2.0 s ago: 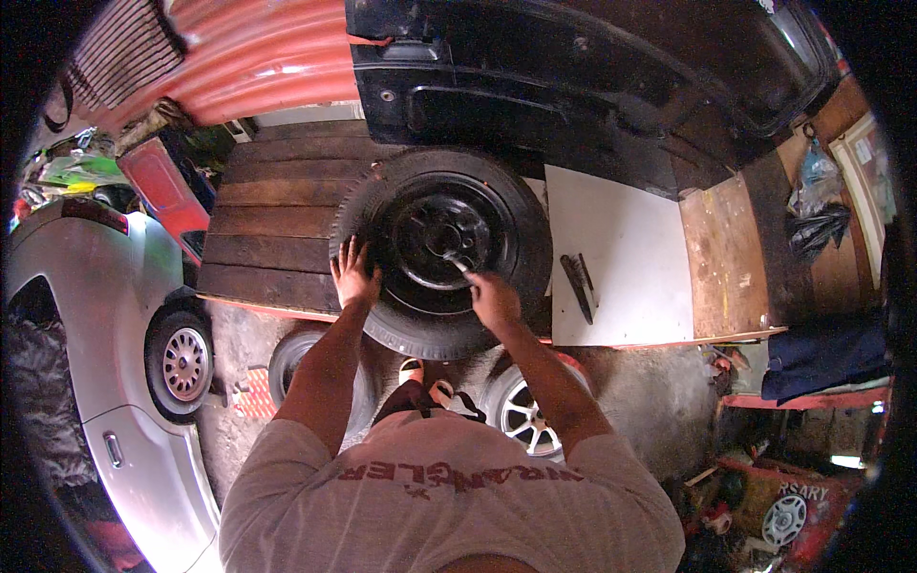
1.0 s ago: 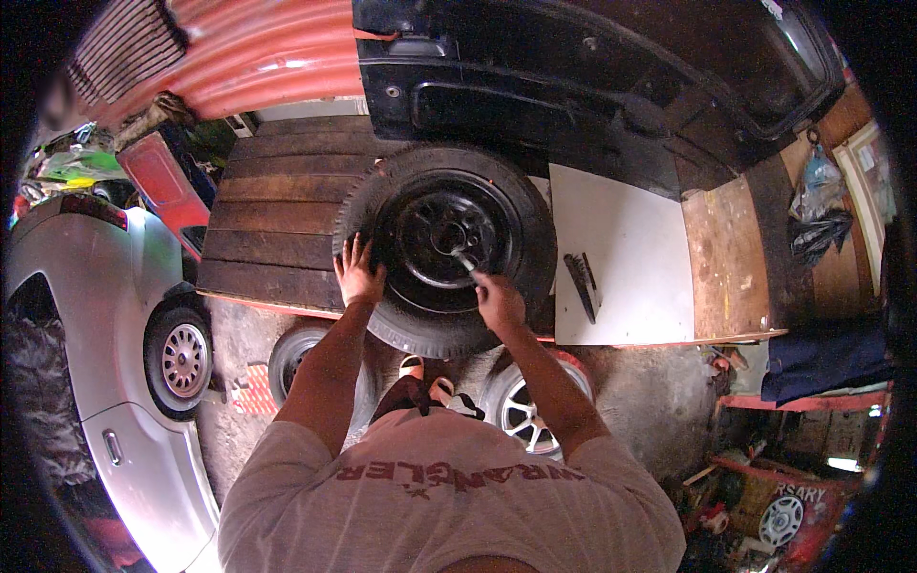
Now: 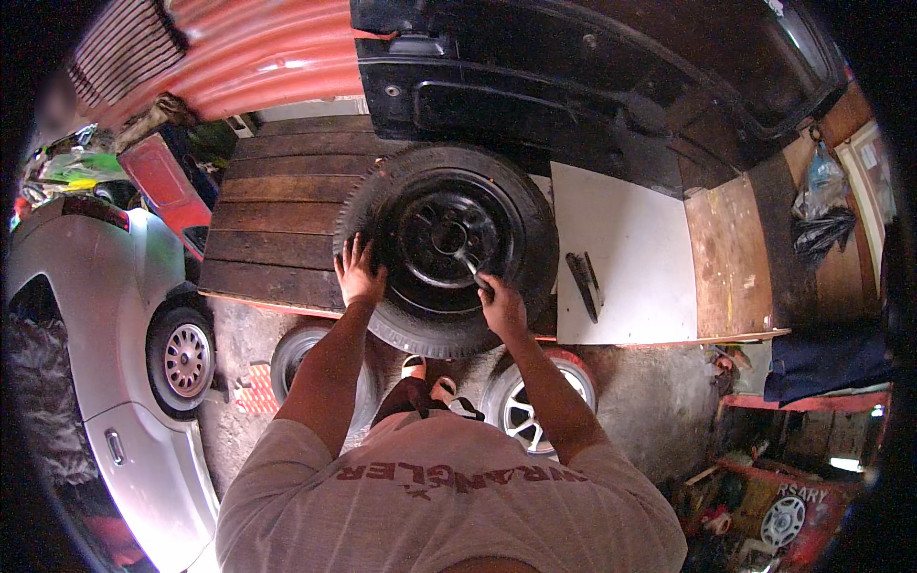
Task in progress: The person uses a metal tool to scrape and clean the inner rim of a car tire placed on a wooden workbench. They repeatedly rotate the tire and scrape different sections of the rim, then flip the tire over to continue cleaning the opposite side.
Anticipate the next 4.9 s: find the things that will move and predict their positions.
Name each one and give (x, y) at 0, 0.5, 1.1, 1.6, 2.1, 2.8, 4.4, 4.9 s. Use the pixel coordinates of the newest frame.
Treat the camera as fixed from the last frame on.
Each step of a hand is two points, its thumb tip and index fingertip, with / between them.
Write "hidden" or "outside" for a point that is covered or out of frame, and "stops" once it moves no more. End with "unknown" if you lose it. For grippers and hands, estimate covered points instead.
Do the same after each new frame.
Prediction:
small metal scraping tool with dark handle: (476, 274) (474, 274) (485, 260) (473, 270) (476, 273) (490, 258) (478, 273) (486, 256)
right hand: (480, 291)/(484, 275) (478, 287)/(481, 271) (485, 278)/(492, 264) (475, 286)/(480, 272) (475, 289)/(481, 274) (491, 270)/(495, 258) (479, 289)/(484, 276) (486, 274)/(492, 261)

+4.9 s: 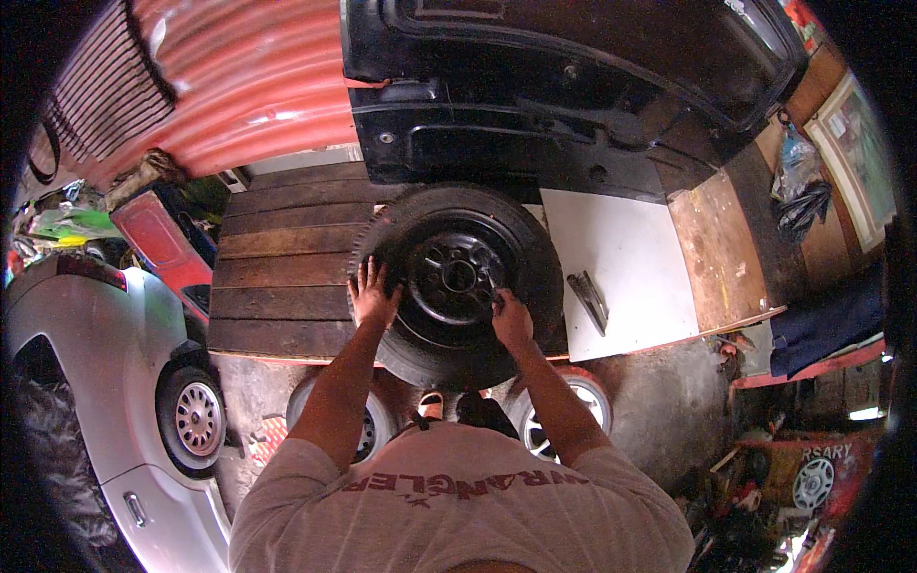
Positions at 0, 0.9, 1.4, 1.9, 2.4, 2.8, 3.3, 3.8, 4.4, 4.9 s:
small metal scraping tool with dark handle: (494, 289) (480, 318) (488, 305) (496, 286) (504, 293) (493, 302) (486, 305) (485, 309) (492, 304) (495, 304)
right hand: (497, 306)/(500, 292) (487, 329)/(490, 316) (488, 320)/(492, 306) (496, 300)/(500, 288) (502, 307)/(507, 294) (499, 318)/(500, 303) (491, 321)/(494, 308) (489, 323)/(493, 310) (497, 314)/(496, 301) (499, 316)/(501, 302)

